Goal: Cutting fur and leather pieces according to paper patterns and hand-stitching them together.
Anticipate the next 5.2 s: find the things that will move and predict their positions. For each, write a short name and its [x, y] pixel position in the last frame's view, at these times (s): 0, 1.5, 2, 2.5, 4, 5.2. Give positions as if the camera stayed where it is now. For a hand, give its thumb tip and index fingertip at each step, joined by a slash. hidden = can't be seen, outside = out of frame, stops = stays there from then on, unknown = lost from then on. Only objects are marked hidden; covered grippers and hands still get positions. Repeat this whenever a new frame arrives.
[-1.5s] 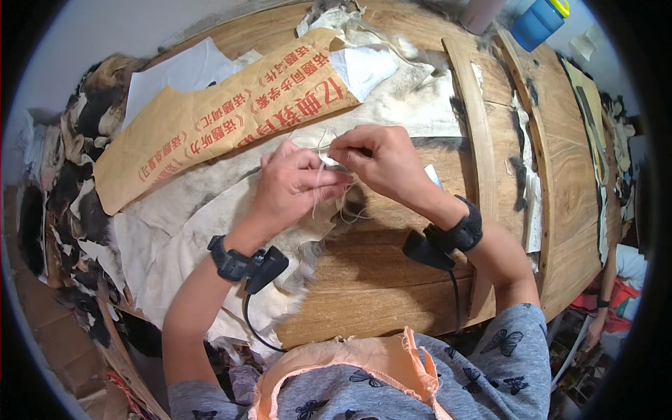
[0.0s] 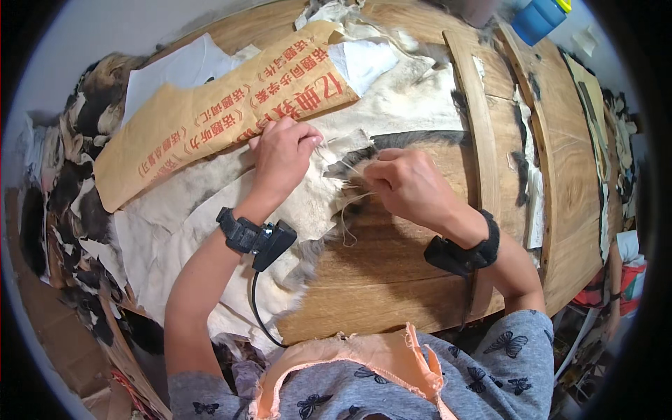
thin white thread: [350, 194] [423, 207] [563, 179] [532, 171] [532, 171] hidden
white and brown paper pattern: [226, 111] [226, 111] [226, 111] [226, 111] [226, 111] [218, 97]
silver fan-bladed knife: [440, 187] [440, 187] [440, 187] [440, 187] hidden [463, 162]
large cream fur hide: [226, 215] [241, 216] [255, 188] [219, 224] [231, 236] [223, 295]
left hand: [315, 140]/[311, 137] [344, 149]/[342, 156] [330, 127]/[327, 144] [316, 143]/[314, 137] [304, 165]/[306, 153] [100, 168]/[111, 167]
right hand: [379, 184]/[372, 185] [451, 238]/[445, 233] [563, 203]/[564, 200] [538, 183]/[540, 180] [384, 137]/[383, 139] [466, 173]/[475, 169]

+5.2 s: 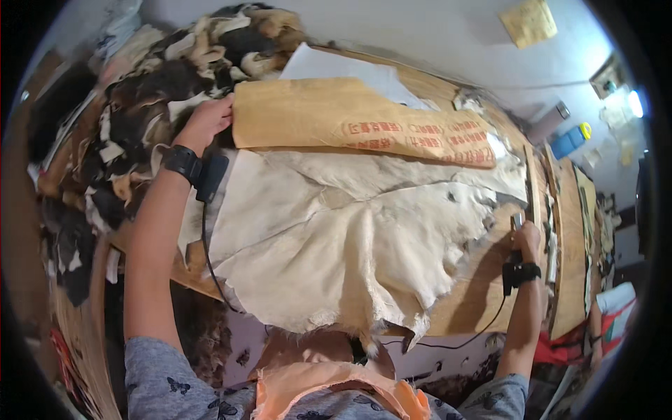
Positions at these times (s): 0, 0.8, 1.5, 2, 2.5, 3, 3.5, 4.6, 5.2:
white and brown paper pattern: [352, 115] [342, 168] [349, 180] [352, 188] [353, 181] [358, 170] stops
silver fan-bladed knife: [518, 225] [524, 222] hidden hidden [482, 164] [297, 126] [384, 184] [529, 254] [527, 218]
left hand: [232, 93]/[237, 103] [203, 241]/[206, 229] [211, 252]/[213, 243] [216, 260]/[218, 256] [257, 248]/[270, 235] [277, 264]/[295, 245] [267, 257]/[281, 240] [469, 209]/[468, 181] [471, 221]/[474, 186]
right hand: [516, 234]/[520, 232] [521, 223]/[524, 227] [505, 220]/[509, 221] [525, 222]/[528, 225] [479, 171]/[478, 159] [293, 138]/[291, 122] [367, 195]/[363, 177] [518, 249]/[520, 248] [514, 215]/[516, 215]

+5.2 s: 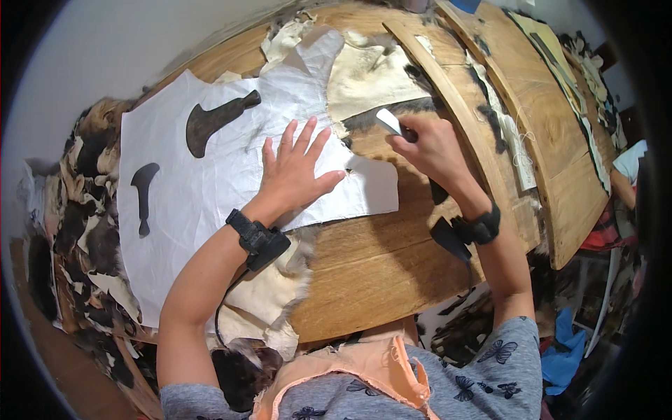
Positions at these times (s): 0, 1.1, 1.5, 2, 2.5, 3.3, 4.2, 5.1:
silver fan-bladed knife: [410, 136] [289, 231] [308, 131] [307, 133] [306, 134] [314, 132] [326, 128] [162, 207]
small dark fur scrap: hidden hidden [350, 131] [341, 136] [340, 134] [343, 133] [366, 152] [404, 234]
left hand: [338, 177]/[324, 131] [342, 223]/[345, 200] [328, 122]/[326, 136] [325, 125]/[328, 140] [321, 125]/[322, 139] [340, 121]/[334, 134] [357, 127]/[338, 125] [204, 243]/[200, 215]
right hand: [393, 138]/[403, 134] [302, 241]/[298, 209] [355, 121]/[356, 119] [341, 125]/[344, 122] [339, 124]/[341, 120] [343, 125]/[344, 122] [372, 153]/[374, 159] [166, 242]/[171, 221]

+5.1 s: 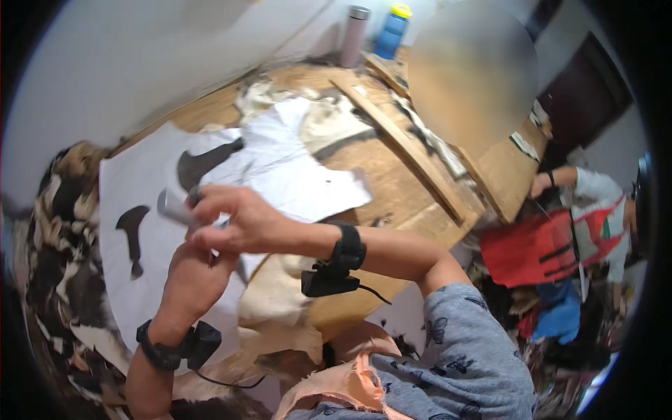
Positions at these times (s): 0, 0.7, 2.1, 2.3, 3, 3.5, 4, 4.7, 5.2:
white and brown paper pattern: [215, 194] [215, 194] [215, 194] [215, 194] [215, 194] [215, 194] [215, 194] [219, 227] [208, 241]
silver fan-bladed knife: [189, 214] [279, 117] [396, 110] [412, 140] [348, 129] [234, 196] [292, 185] [329, 283] [325, 232]
flat wooden slat: [404, 145] [404, 145] [403, 134] [406, 133] [296, 122] [199, 220] [205, 210] stops
large cream fur hide: [275, 294] [275, 294] [275, 294] [275, 294] [275, 294] [275, 294] [275, 294] [253, 303] [254, 305]
left hand: [230, 246]/[220, 226] [175, 288]/[147, 264] [165, 265]/[143, 240] [164, 270]/[144, 247] [195, 327]/[187, 308] [222, 330]/[199, 308] [219, 336]/[204, 303] [196, 302]/[202, 299] [244, 331]/[239, 305]
right hand: [196, 243]/[197, 228] [271, 116]/[280, 113] [388, 115]/[392, 113] [399, 145]/[408, 140] [358, 135]/[339, 116] [239, 203]/[210, 194] [289, 194]/[284, 183] [320, 294]/[324, 284] [308, 247]/[316, 244]

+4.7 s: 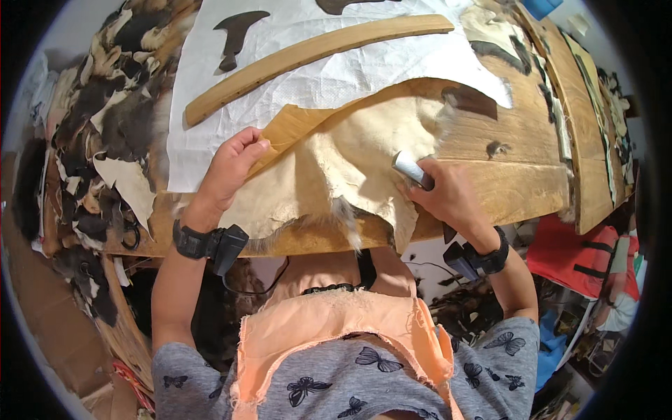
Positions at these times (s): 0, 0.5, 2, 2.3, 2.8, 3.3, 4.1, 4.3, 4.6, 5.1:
white and brown paper pattern: [320, 76] [303, 84] [303, 84] [303, 84] [284, 66] [303, 53] [314, 39] [313, 42] [309, 44] [307, 39]
silver fan-bladed knife: [425, 181] [457, 119] [482, 157] [411, 52] [357, 51] [416, 4] [429, 65] [434, 56] [401, 63] [391, 69]
flat wooden slat: [315, 49] [315, 49] [315, 49] [315, 49] [327, 68] [361, 3] [368, 61] [366, 60] [362, 64] [372, 62]
large cream fur hide: [341, 163] [367, 155] [321, 150] stops
left hand: [265, 144]/[273, 144] [307, 196]/[315, 163] [295, 226]/[302, 200] [277, 196]/[267, 151] [247, 184]/[254, 169] [232, 94]/[231, 93] [294, 118]/[291, 83] [291, 117]/[289, 82] [291, 117]/[285, 62] [297, 116]/[299, 76]
right hand: [411, 188]/[418, 178] [434, 126]/[438, 128] [466, 160]/[479, 160] [399, 66]/[403, 57] [351, 69]/[330, 50] [406, 27]/outside [442, 29]/[432, 33] [453, 23]/[441, 24] [398, 47]/[392, 53] [384, 56]/[381, 58]

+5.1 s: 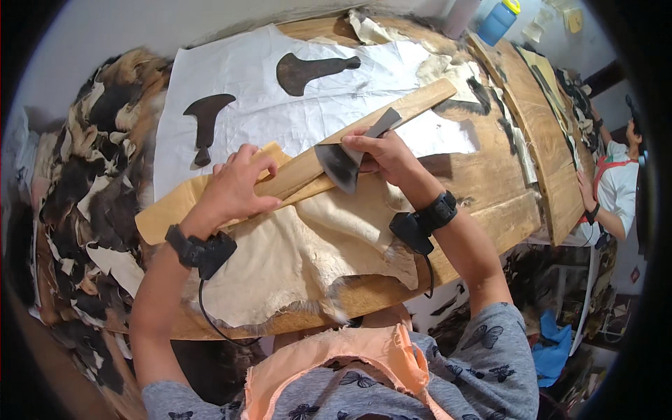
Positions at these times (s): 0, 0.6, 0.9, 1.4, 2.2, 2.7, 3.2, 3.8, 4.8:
white and brown paper pattern: [273, 126] [277, 117] [278, 112] [284, 112] [272, 111] [268, 119] [264, 124] [271, 135] [271, 135]
silver fan-bladed knife: [354, 150] [343, 128] [422, 103] [363, 118] [370, 117] [376, 107] [392, 107] [495, 127] [373, 266]
flat wooden slat: [336, 147] [340, 123] [351, 117] [352, 118] [335, 122] [334, 123] [334, 123] [341, 127] [341, 127]
large cream fur hide: [294, 252] [294, 252] [294, 252] [294, 252] [294, 252] [294, 252] [294, 252] [294, 252] [285, 241]
left hand: [272, 207]/[270, 168] [265, 169]/[268, 143] [266, 170]/[269, 144] [265, 171]/[268, 148] [271, 170]/[270, 145] [268, 170]/[271, 145] [274, 169]/[275, 145] [295, 240]/[307, 212] [285, 293]/[283, 269]
right hand: [347, 139]/[344, 139] [336, 116]/[334, 119] [417, 93]/[416, 95] [357, 108]/[357, 109] [363, 107]/[361, 108] [376, 90]/[373, 94] [398, 96]/[393, 96] [509, 111]/[504, 117] [363, 276]/[353, 264]

